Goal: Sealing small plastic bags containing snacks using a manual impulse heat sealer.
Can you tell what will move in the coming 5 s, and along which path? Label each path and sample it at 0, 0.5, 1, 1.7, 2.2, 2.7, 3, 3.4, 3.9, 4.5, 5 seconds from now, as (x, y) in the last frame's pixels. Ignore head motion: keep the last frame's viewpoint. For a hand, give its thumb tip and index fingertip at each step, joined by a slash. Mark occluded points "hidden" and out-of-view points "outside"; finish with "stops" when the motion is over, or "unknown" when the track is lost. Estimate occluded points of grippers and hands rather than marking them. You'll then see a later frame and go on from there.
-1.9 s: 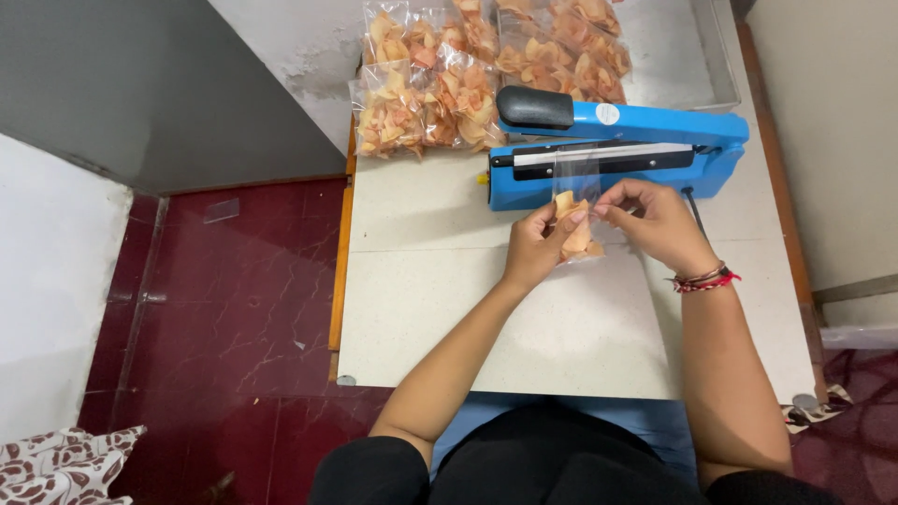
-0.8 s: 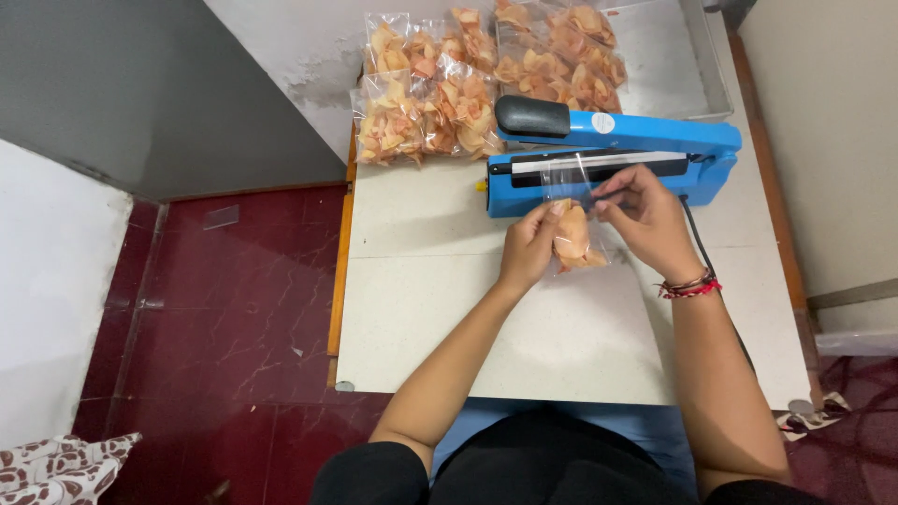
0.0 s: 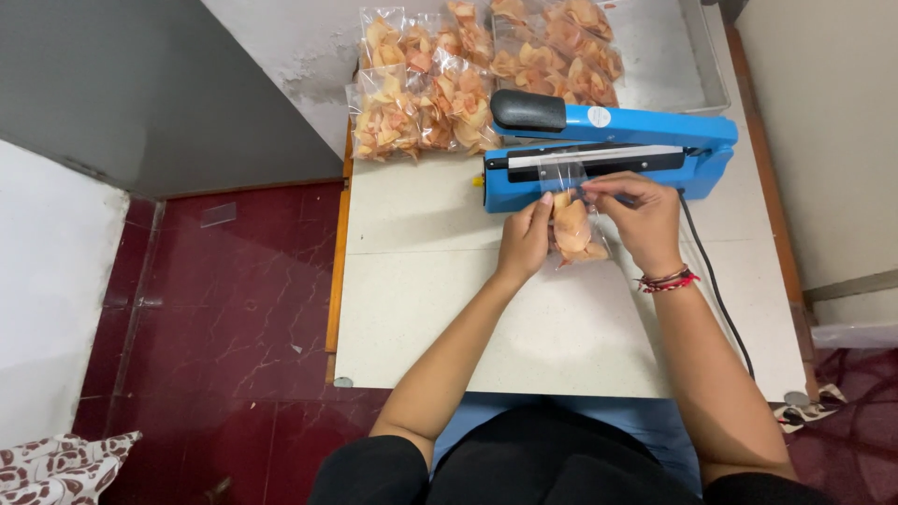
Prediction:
small clear bag of orange chips: (571, 220) (574, 217) (574, 208) stops
blue heat sealer lever arm: (612, 123) (612, 123) (612, 123) (612, 123) (612, 123) (612, 123) (606, 126) (602, 132) (599, 138) stops
left hand: (544, 196)/(560, 220) (545, 187)/(563, 202) (551, 177)/(569, 187) (553, 167)/(569, 187) (568, 192)/(572, 199) (572, 180)/(556, 214) (569, 180)/(555, 212) (571, 176)/(556, 212) (573, 181)/(569, 206) (533, 197)/(559, 215) (536, 196)/(556, 210)
right hand: (587, 197)/(588, 182) (591, 192)/(591, 174) (594, 187)/(598, 169) (590, 183)/(595, 165) (593, 184)/(595, 164) (654, 38)/(648, 70) (594, 71)/(597, 116) (588, 92)/(640, 130) (585, 96)/(637, 137) (592, 104)/(619, 136) (588, 102)/(616, 138)

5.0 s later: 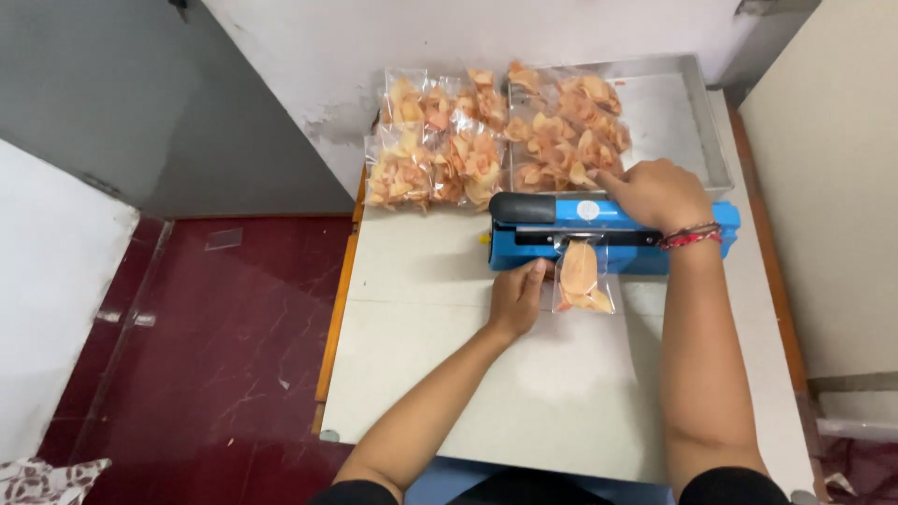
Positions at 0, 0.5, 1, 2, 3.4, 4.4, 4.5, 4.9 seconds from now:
left hand: (541, 259)/(559, 273) (545, 265)/(564, 281) (549, 272)/(556, 289) (559, 277)/(558, 293) (552, 273)/(556, 293) (559, 277)/(566, 284) (558, 274)/(566, 276) (568, 281)/(574, 264)

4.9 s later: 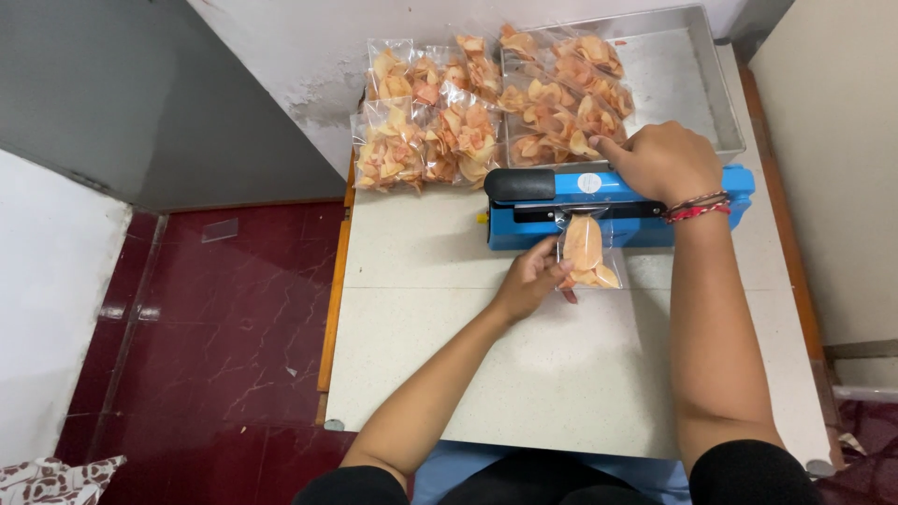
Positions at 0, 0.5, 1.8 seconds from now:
right hand: (604, 142)/(630, 169) (603, 144)/(628, 172) (600, 125)/(647, 182)

